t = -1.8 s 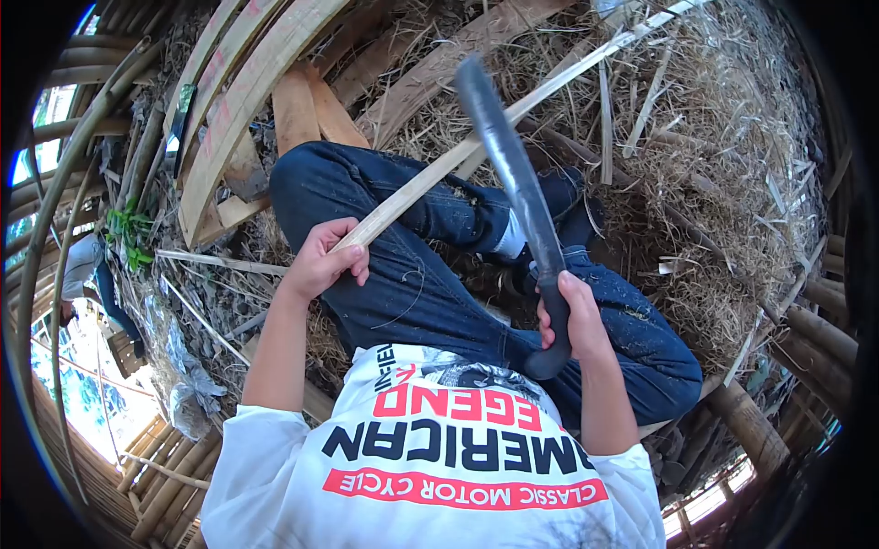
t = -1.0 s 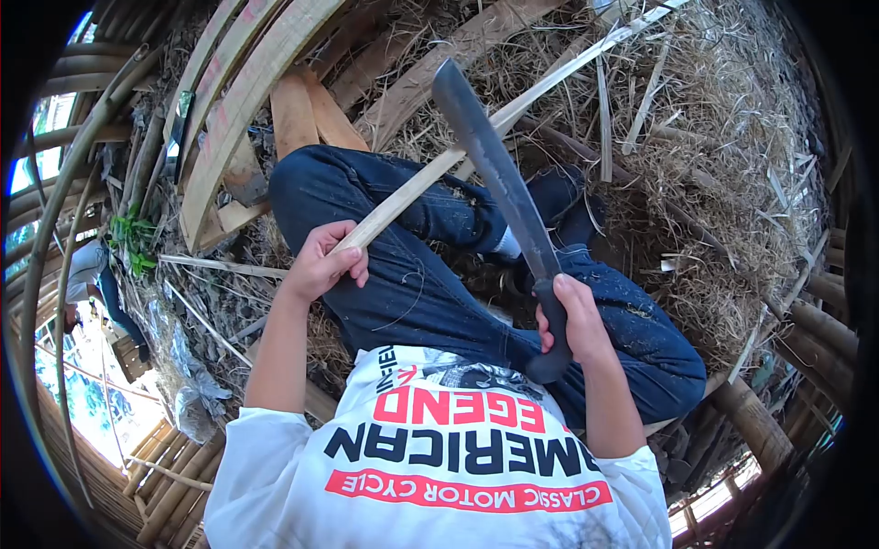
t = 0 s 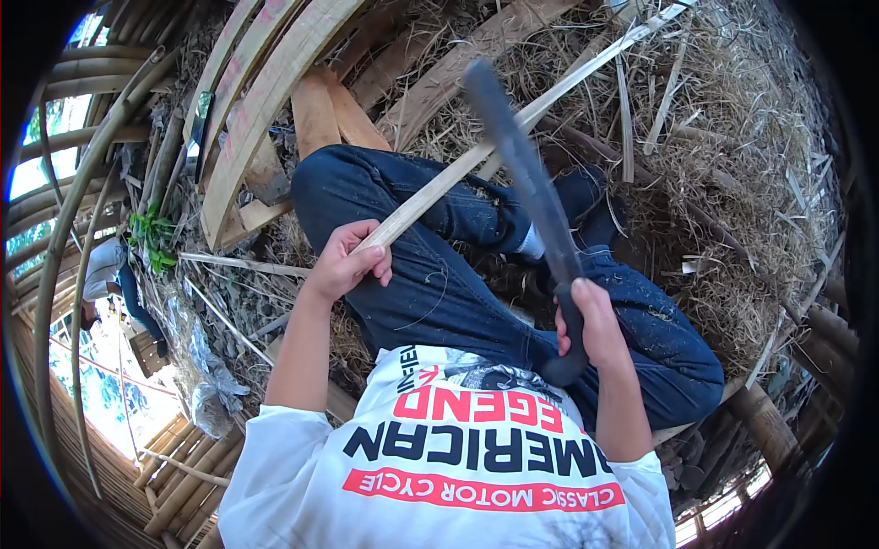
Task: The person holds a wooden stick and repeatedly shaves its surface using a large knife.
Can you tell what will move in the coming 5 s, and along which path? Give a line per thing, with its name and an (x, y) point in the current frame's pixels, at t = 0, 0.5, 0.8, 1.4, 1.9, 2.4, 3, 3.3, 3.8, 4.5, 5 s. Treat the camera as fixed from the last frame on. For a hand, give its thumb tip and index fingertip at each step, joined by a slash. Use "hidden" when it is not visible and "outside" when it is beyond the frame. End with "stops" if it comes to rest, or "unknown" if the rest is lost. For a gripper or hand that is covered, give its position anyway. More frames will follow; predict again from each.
machete with black handle: (543, 206) (557, 218) (496, 258) (495, 293) (500, 295) (515, 299) (523, 303) (518, 301) (490, 281) (519, 243) (530, 226)
long pale bamboo stick: (529, 114) (584, 178) (593, 188) (602, 211) (602, 223) (597, 225) (596, 222) (589, 222) (588, 223) (591, 222) (580, 215)
left hand: (382, 250)/(386, 248) (453, 342)/(444, 331) (466, 351)/(454, 343) (498, 360)/(482, 348) (498, 365)/(483, 355) (497, 365)/(484, 353) (492, 364)/(485, 348) (487, 359)/(484, 340) (487, 359)/(479, 343) (494, 360)/(469, 353) (481, 348)/(466, 343)
right hand: (582, 274)/(563, 293) (603, 324)/(616, 305) (577, 340)/(596, 313) (597, 342)/(603, 322) (603, 341)/(614, 333) (622, 332)/(631, 329) (636, 326)/(645, 327) (633, 326)/(641, 326) (590, 336)/(606, 322) (589, 333)/(604, 327) (602, 303)/(613, 298)

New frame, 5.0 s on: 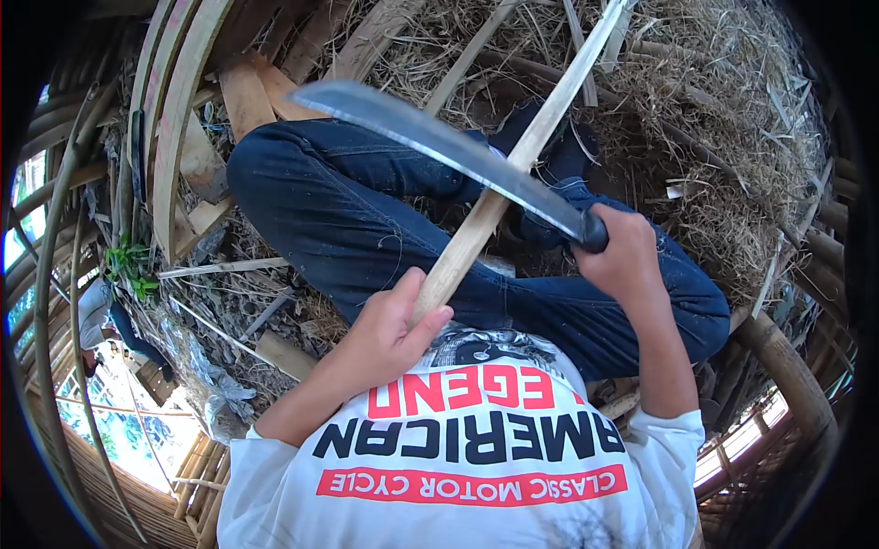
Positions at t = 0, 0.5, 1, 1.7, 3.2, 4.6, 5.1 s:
machete with black handle: (481, 165) (455, 188) (496, 90) (503, 103) (383, 196) (423, 223) (451, 171)
long pale bamboo stick: (533, 141) (539, 140) (529, 136) (539, 101) (521, 130) (553, 149) (544, 149)
left hand: (443, 311)/(426, 307) (444, 322)/(420, 316) (436, 318)/(413, 306) (420, 320)/(409, 306) (435, 349)/(431, 306) (454, 359)/(469, 314) (450, 354)/(464, 309)
right hand: (579, 239)/(591, 232) (585, 232)/(598, 222) (586, 195)/(598, 186) (599, 157)/(610, 152) (493, 290)/(513, 279) (550, 301)/(566, 287) (560, 278)/(576, 267)

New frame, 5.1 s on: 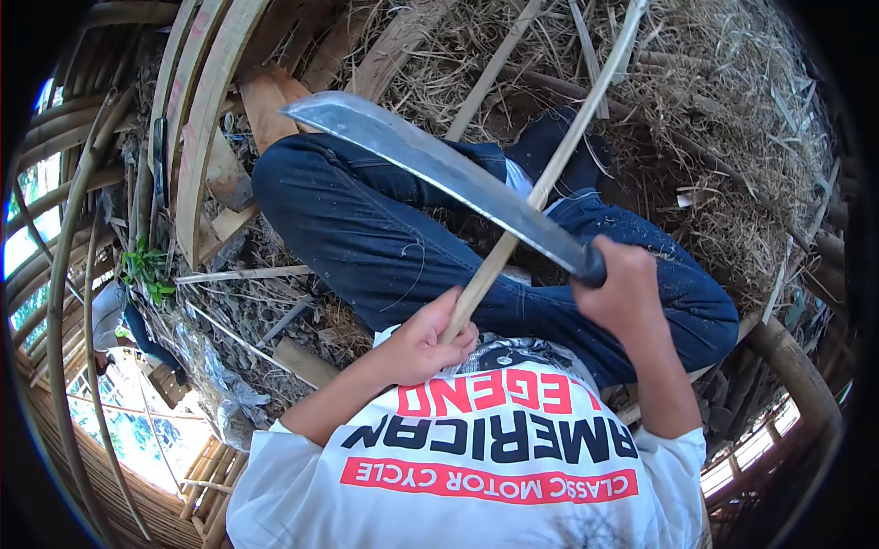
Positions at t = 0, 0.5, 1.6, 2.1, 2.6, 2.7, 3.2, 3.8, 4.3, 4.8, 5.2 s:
machete with black handle: (471, 184) (470, 220) (461, 236) (507, 121) (519, 127) (503, 121) (528, 94) (550, 53) (514, 91) (559, 24) (554, 45)
long pale bamboo stick: (558, 162) (561, 159) (568, 162) (563, 150) (539, 164) (555, 134) (536, 143) (536, 139) (535, 138) (552, 104) (556, 89)
left hand: (469, 357)/(484, 315) (464, 356)/(481, 306) (466, 362)/(492, 310) (462, 359)/(485, 304) (459, 343)/(469, 295) (454, 352)/(466, 306) (446, 339)/(464, 284) (436, 340)/(442, 299) (433, 346)/(455, 284) (423, 343)/(445, 294) (413, 334)/(435, 283)
right hand: (574, 285)/(589, 274) (588, 264)/(602, 255) (583, 271)/(597, 258) (593, 227)/(606, 220) (609, 194)/(615, 184) (600, 206)/(606, 195) (608, 172)/(614, 164) (616, 147)/(623, 144) (610, 145)/(616, 140) (613, 112)/(616, 114) (614, 122)/(620, 121)

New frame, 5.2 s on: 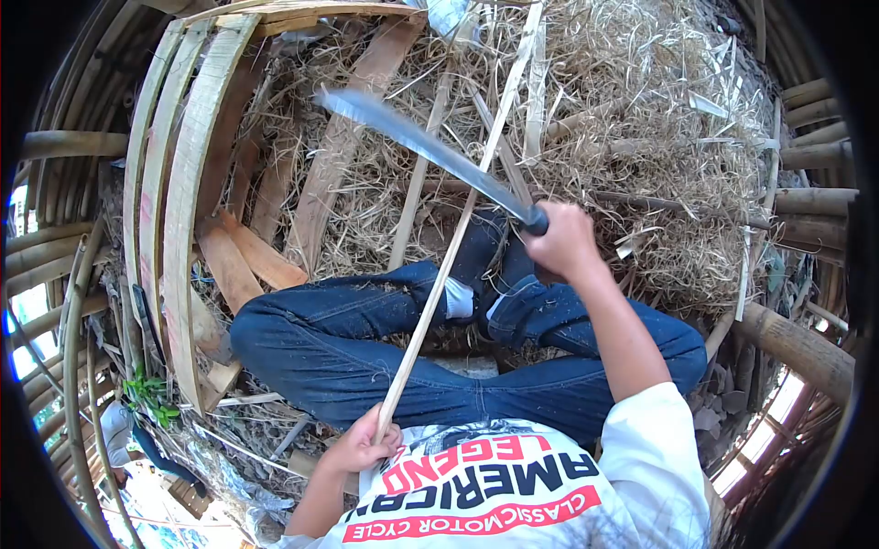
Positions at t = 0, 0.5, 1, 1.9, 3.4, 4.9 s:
machete with black handle: (457, 165) (474, 141) (517, 173) outside (450, 250) (416, 416)
long pale bamboo stick: (470, 206) (473, 185) (469, 208) (484, 128) (476, 204) (520, 248)
left hand: (396, 451)/(403, 409) (396, 445)/(398, 410) (402, 426)/(396, 420) (398, 406)/(376, 394) (415, 470)/(402, 447) (467, 464)/(476, 440)
right hand: (528, 227)/(535, 220) (530, 208)/(541, 202) (608, 218)/(616, 202) (674, 83)/(674, 77) (687, 314)/(711, 296) (527, 423)/(538, 405)

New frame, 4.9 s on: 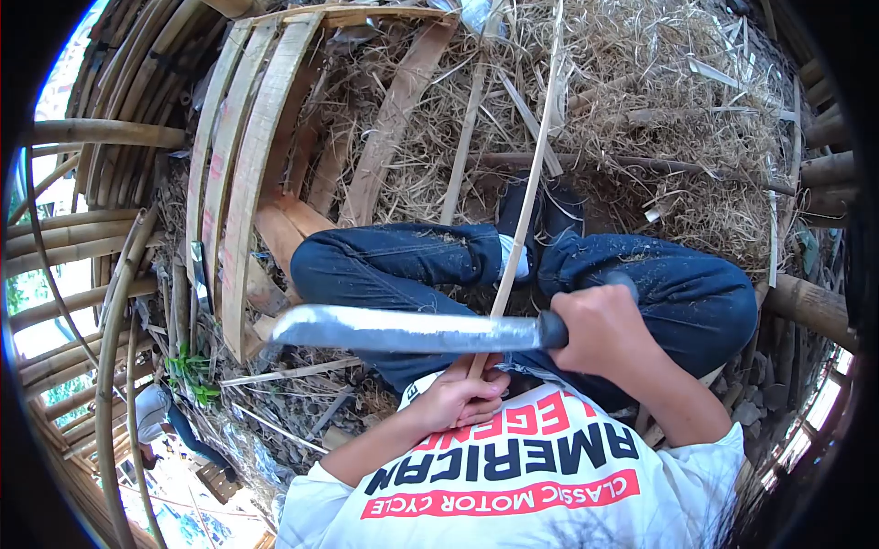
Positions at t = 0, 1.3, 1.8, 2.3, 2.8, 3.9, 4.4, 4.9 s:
machete with black handle: (448, 334) (471, 253) (480, 187) (475, 164) (473, 175) (477, 121) (478, 119) (518, 63)
long pale bamboo stick: (536, 172) (535, 188) (527, 175) (515, 157) (516, 158) (503, 158) (505, 158) (515, 166)
left hand: (495, 386)/(505, 363) (500, 390)/(489, 366) (497, 382)/(487, 357) (484, 371)/(481, 347) (477, 361)/(487, 343) (460, 378)/(475, 346) (462, 378)/(476, 347) (466, 382)/(479, 349)
right hand: (556, 346)/(566, 327) (575, 277)/(584, 265) (580, 217)/(586, 211) (569, 205)/(575, 199) (571, 197)/(574, 187) (562, 166)/(564, 161) (572, 157)/(576, 150) (584, 117)/(591, 112)

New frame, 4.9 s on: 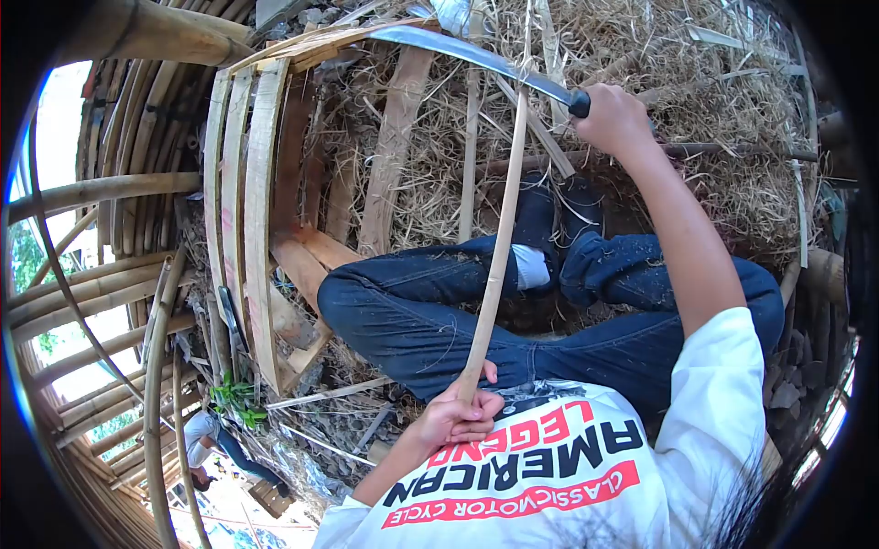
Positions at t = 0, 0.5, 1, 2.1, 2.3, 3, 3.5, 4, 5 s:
machete with black handle: (503, 66) (547, 31) (501, 92) (544, 77) (536, 66) (489, 140) (407, 282) (431, 377) (454, 354)
long pale bamboo stick: (512, 185) (519, 179) (524, 182) (537, 184) (527, 176) (499, 192) (500, 191) (513, 200) (516, 227)
left hand: (480, 413)/(493, 379) (484, 427)/(493, 392) (492, 423)/(497, 392) (491, 422)/(496, 391) (487, 425)/(489, 392) (472, 395)/(476, 363) (482, 386)/(482, 373) (499, 415)/(503, 393) (511, 423)/(490, 400)
right hand: (584, 114)/(591, 106) (614, 88)/(628, 78) (599, 143)/(601, 133) (631, 96)/(631, 83) (625, 106)/(624, 92) (547, 228)/(556, 221) (509, 335)/(513, 320) (530, 385)/(535, 362) (555, 355)/(558, 339)

